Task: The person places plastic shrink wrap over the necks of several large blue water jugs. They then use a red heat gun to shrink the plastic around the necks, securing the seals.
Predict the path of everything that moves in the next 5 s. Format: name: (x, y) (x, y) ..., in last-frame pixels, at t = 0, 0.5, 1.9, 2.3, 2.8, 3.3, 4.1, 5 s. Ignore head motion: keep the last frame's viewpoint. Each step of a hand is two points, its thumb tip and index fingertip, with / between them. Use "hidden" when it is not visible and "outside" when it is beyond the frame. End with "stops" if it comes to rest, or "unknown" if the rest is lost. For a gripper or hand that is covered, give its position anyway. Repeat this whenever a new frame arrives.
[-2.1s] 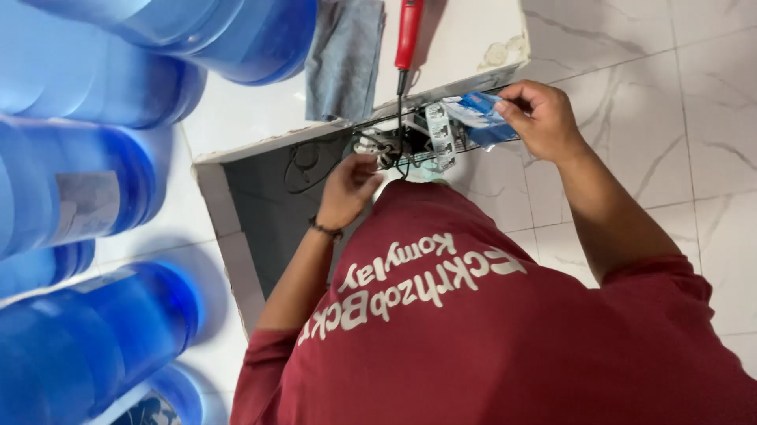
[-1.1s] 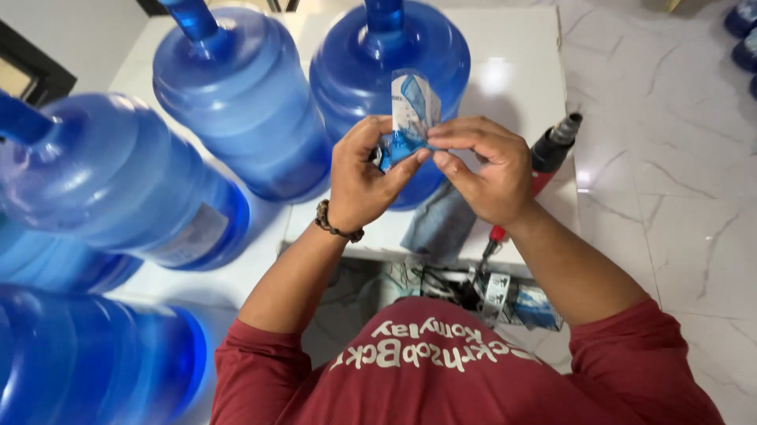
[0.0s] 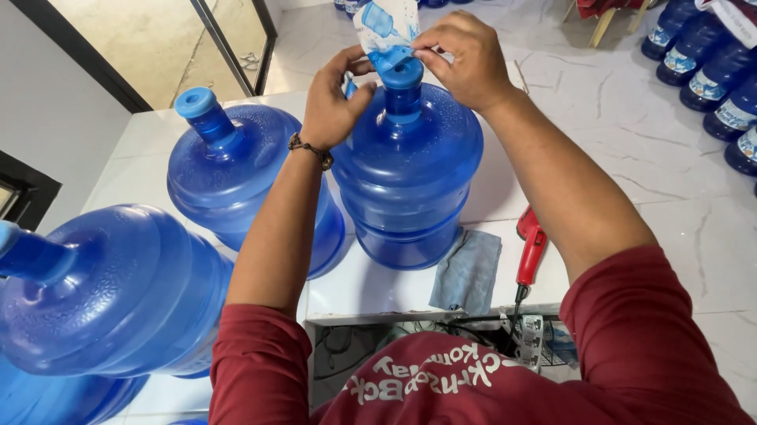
blue and white shrink sleeve: (388, 29) (401, 41) (396, 71) (402, 69) (400, 82) stops
blue and white shrink sleeve: (350, 87) hidden hidden hidden hidden (394, 278) (311, 252) (193, 177)
blue and white shrink sleeve: hidden hidden hidden hidden hidden hidden (287, 291) (241, 235)
left hand: (375, 81)/(373, 50) (394, 63)/(375, 77) (408, 100)/(391, 81) (419, 97)/(397, 83) (409, 106)/(371, 90) (386, 282)/(354, 260) (256, 288)/(259, 289) (224, 186)/(217, 200)
right hand: (412, 50)/(414, 45) (442, 32)/(444, 31) (421, 45)/(416, 27) (434, 42)/(427, 45) (439, 89)/(456, 48) (411, 267)/(405, 251) (330, 225)/(329, 221) (220, 189)/(218, 178)

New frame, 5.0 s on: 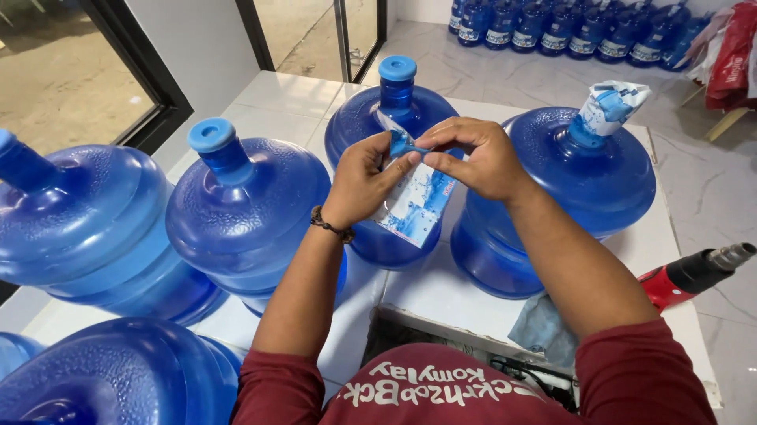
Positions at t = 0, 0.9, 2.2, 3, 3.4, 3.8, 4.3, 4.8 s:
blue and white shrink sleeve: (399, 136) (373, 50) (367, 40) (369, 39) (376, 54) (388, 60) (382, 82) (394, 85)
blue and white shrink sleeve: (414, 203) (353, 99) (357, 100) (348, 111) (352, 115) (359, 129) (360, 143) (370, 140)
left hand: (421, 153)/(405, 164) (363, 65)/(358, 61) (364, 46)/(340, 77) (360, 58)/(352, 86) (371, 66)/(363, 87) (379, 98)/(374, 88) (374, 117)/(370, 101) (368, 89)/(349, 104)
right hand: (420, 154)/(420, 144) (398, 44)/(389, 38) (393, 48)/(387, 53) (386, 53)/(382, 60) (387, 71)/(388, 76) (388, 98)/(392, 87) (385, 116)/(391, 99) (379, 131)/(385, 134)

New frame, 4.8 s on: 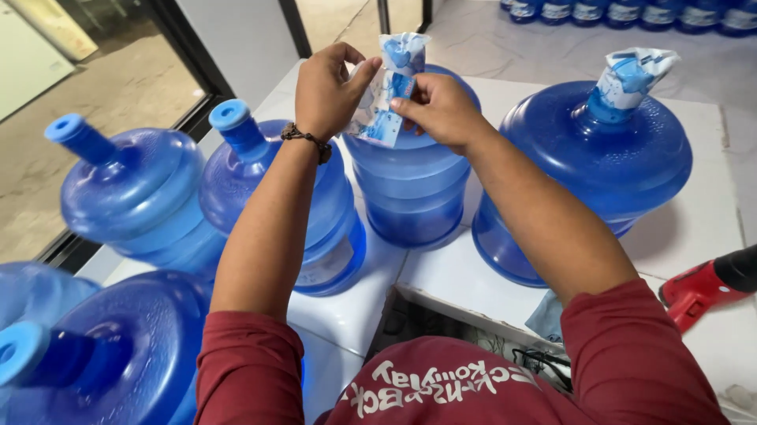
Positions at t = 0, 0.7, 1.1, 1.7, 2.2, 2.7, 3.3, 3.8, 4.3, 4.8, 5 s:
blue and white shrink sleeve: (381, 109) (386, 109) (339, 109) (206, 40) (193, 59) (191, 88) (194, 108) (203, 113) (226, 141) (228, 141) (229, 131)
blue and white shrink sleeve: hidden hidden hidden hidden hidden (190, 151) (182, 175) (186, 183) (196, 200) (204, 198) (213, 196)
left hand: (378, 59)/(362, 74) (367, 125)/(346, 150) (320, 114)/(316, 147) (212, 40)/(187, 86) (199, 62)/(188, 80) (201, 85)/(208, 126) (217, 115)/(201, 147) (230, 149)/(221, 145) (248, 178)/(228, 170) (246, 152)/(231, 138) (250, 144)/(228, 125)
right hand: (389, 100)/(396, 103) (397, 119)/(399, 107) (350, 111)/(349, 109) (252, 61)/(248, 50) (227, 70)/(220, 65) (227, 103)/(226, 98) (231, 110)/(232, 114) (232, 127)/(234, 121) (252, 159)/(245, 146) (231, 107)/(233, 106) (237, 110)/(237, 96)

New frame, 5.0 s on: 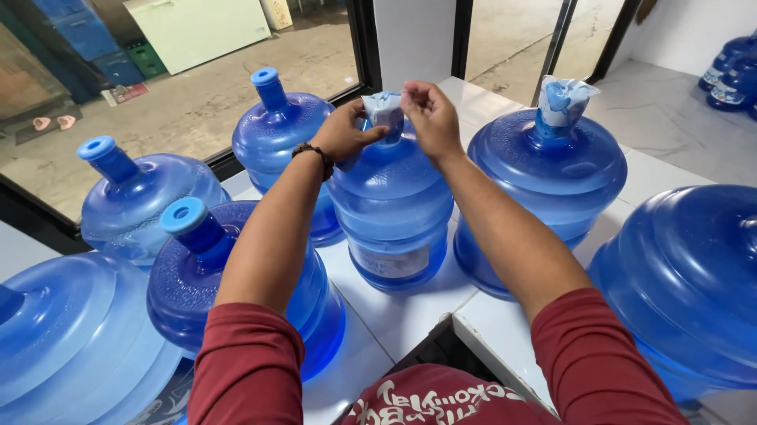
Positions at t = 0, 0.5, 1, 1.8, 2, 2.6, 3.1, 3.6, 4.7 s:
blue and white shrink sleeve: (347, 161) (345, 147) (361, 169) (185, 167) (142, 169) (144, 158) (158, 193) (157, 199) (212, 230)
left hand: (392, 130)/(382, 110) (354, 110)/(343, 107) (368, 195)/(351, 175) (179, 183)/(201, 191) (139, 177)/(164, 198) (147, 184)/(135, 175) (175, 235)/(179, 232) (162, 220)/(166, 242) (222, 271)/(213, 248)
right hand: (396, 100)/(401, 89) (395, 128)/(408, 106) (381, 180)/(392, 185) (257, 182)/(247, 154) (195, 187)/(186, 176) (152, 177)/(148, 171) (174, 201)/(170, 205) (170, 198)/(179, 191) (219, 267)/(221, 235)

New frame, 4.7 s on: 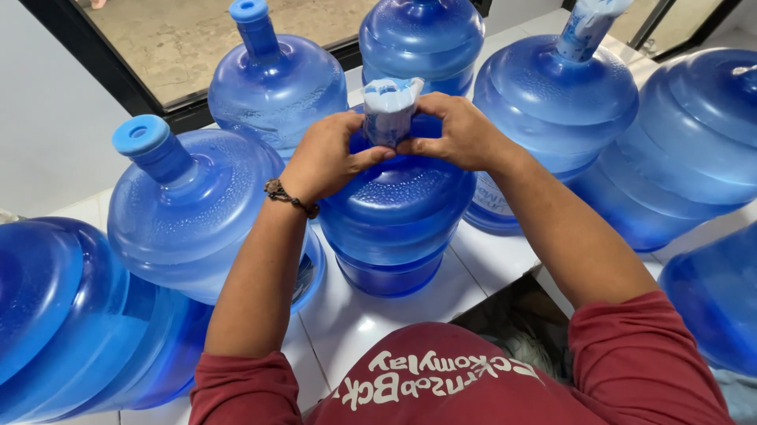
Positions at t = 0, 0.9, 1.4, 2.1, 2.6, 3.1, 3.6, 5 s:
blue and white shrink sleeve: hidden hidden hidden outside outside outside outside (493, 348)
right hand: (394, 149)/(396, 117) (561, 353)/(561, 348) outside outside outside outside outside (496, 354)/(498, 346)

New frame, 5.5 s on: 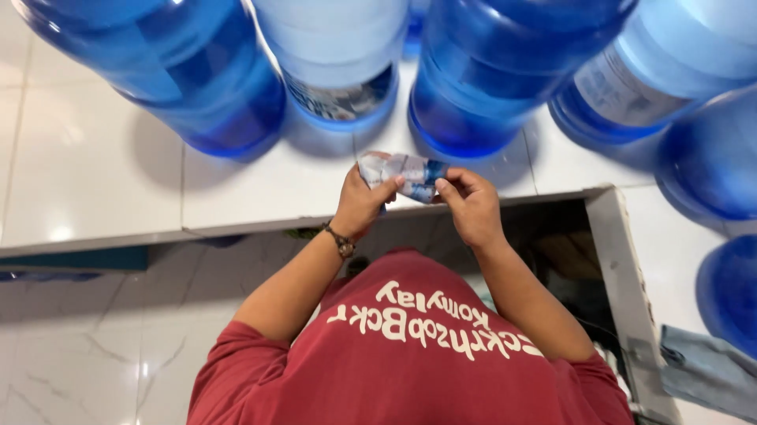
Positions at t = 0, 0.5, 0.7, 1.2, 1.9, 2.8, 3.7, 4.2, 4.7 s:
blue and white shrink sleeve: (408, 175) (343, 74) (302, 35) outside outside outside outside outside outside
blue and white shrink sleeve: (371, 171) (278, 105) (278, 71) outside outside outside outside outside outside
left hand: (405, 178)/(392, 163) (315, 113)/(296, 84) (327, 84)/(301, 49) outside outside outside outside outside outside
right hand: (439, 178)/(436, 179) (372, 74)/(375, 75) (312, 54)/(308, 49) outside outside outside outside outside outside

